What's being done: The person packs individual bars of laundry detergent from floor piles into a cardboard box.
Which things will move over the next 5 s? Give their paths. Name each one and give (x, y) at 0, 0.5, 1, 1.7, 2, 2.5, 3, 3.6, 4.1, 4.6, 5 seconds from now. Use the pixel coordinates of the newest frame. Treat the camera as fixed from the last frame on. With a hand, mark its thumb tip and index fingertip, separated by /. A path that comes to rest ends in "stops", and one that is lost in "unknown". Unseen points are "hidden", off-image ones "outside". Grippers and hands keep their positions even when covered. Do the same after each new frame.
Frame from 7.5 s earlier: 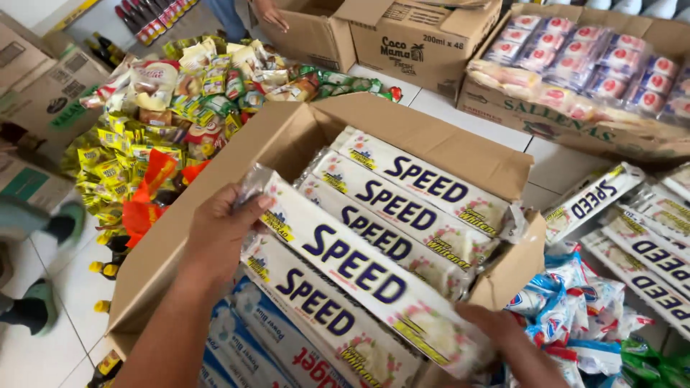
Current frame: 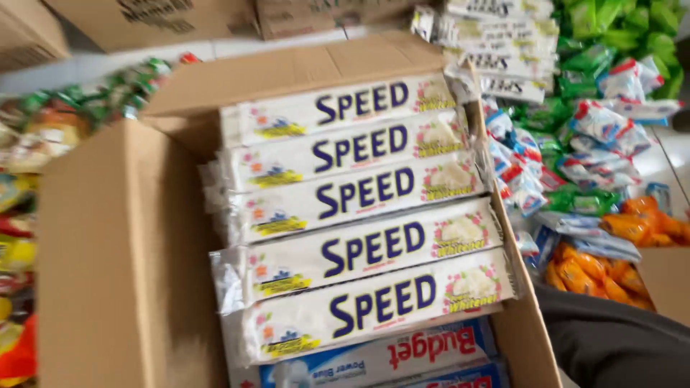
blue and white Budget detergent bars: hidden (546, 194) (546, 194) (546, 194) (552, 207) (529, 226) (566, 244) (581, 349) outside outside outside

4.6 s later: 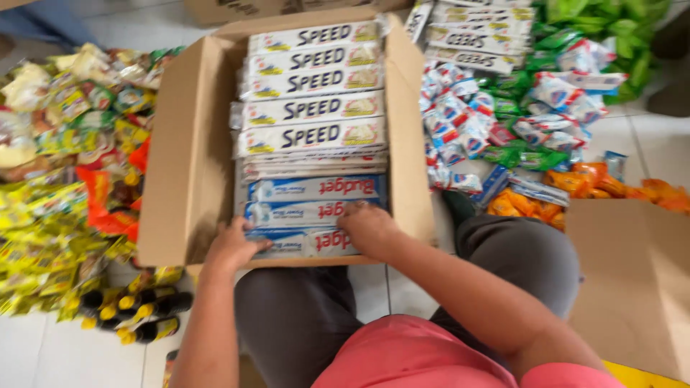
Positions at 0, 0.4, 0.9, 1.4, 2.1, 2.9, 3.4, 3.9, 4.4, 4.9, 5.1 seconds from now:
blue and white Budget detergent bars: (309, 241) (300, 237) (324, 234) stops
blue and white Budget detergent bars: (537, 190) (537, 190) (537, 190) (550, 179) (514, 179) (470, 159) (427, 202) (397, 205) (388, 153) (318, 188) (315, 190)
left hand: (270, 245)/(251, 226) (261, 235)/(243, 216) (444, 183)/(445, 170) (478, 184)/(473, 182) (478, 198)/(475, 195) (511, 164)/(485, 145) (455, 204)/(454, 191) (405, 240)/(399, 222) (331, 266)/(326, 228) (261, 197)/(262, 185) (264, 199)/(267, 190)
right hand: (350, 234)/(343, 228) (350, 225)/(344, 221) (451, 176)/(454, 166) (561, 183)/(571, 182) (539, 181)/(549, 167) (513, 176)/(493, 151) (470, 198)/(469, 163) (423, 261)/(413, 221) (405, 182)/(402, 154) (376, 187)/(367, 163) (378, 187)/(365, 176)

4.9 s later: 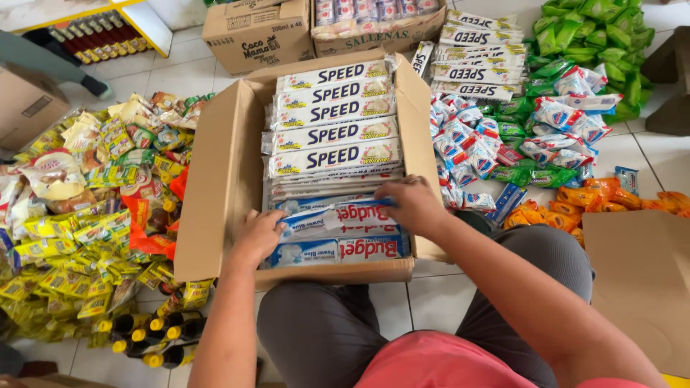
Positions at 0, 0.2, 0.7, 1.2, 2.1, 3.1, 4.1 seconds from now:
blue and white Budget detergent bars: (334, 219) (334, 220) (346, 223) (346, 230) (337, 232) (349, 224) (343, 224)
left hand: (285, 224)/(285, 214) (286, 228)/(288, 221) (305, 221)/(296, 222) (298, 228)/(278, 224) (277, 233)/(277, 234) (352, 227)/(353, 214) (297, 227)/(286, 215)
right hand: (386, 211)/(378, 189) (388, 213)/(376, 204) (392, 216)/(377, 212) (385, 221)/(380, 216) (387, 231)/(379, 215) (380, 219)/(382, 216) (382, 212)/(376, 198)

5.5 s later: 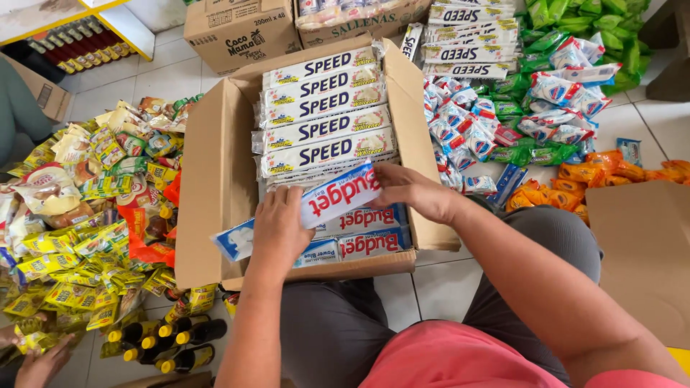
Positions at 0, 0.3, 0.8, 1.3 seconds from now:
blue and white Budget detergent bars: (307, 210) (319, 222) (341, 225) (342, 224)
left hand: (314, 230)/(303, 193) (311, 235)/(315, 207) (337, 245)/(343, 211) (296, 226)/(279, 211)
right hand: (374, 200)/(357, 178) (364, 207)/(363, 201) (392, 220)/(389, 211) (393, 210)/(388, 204)

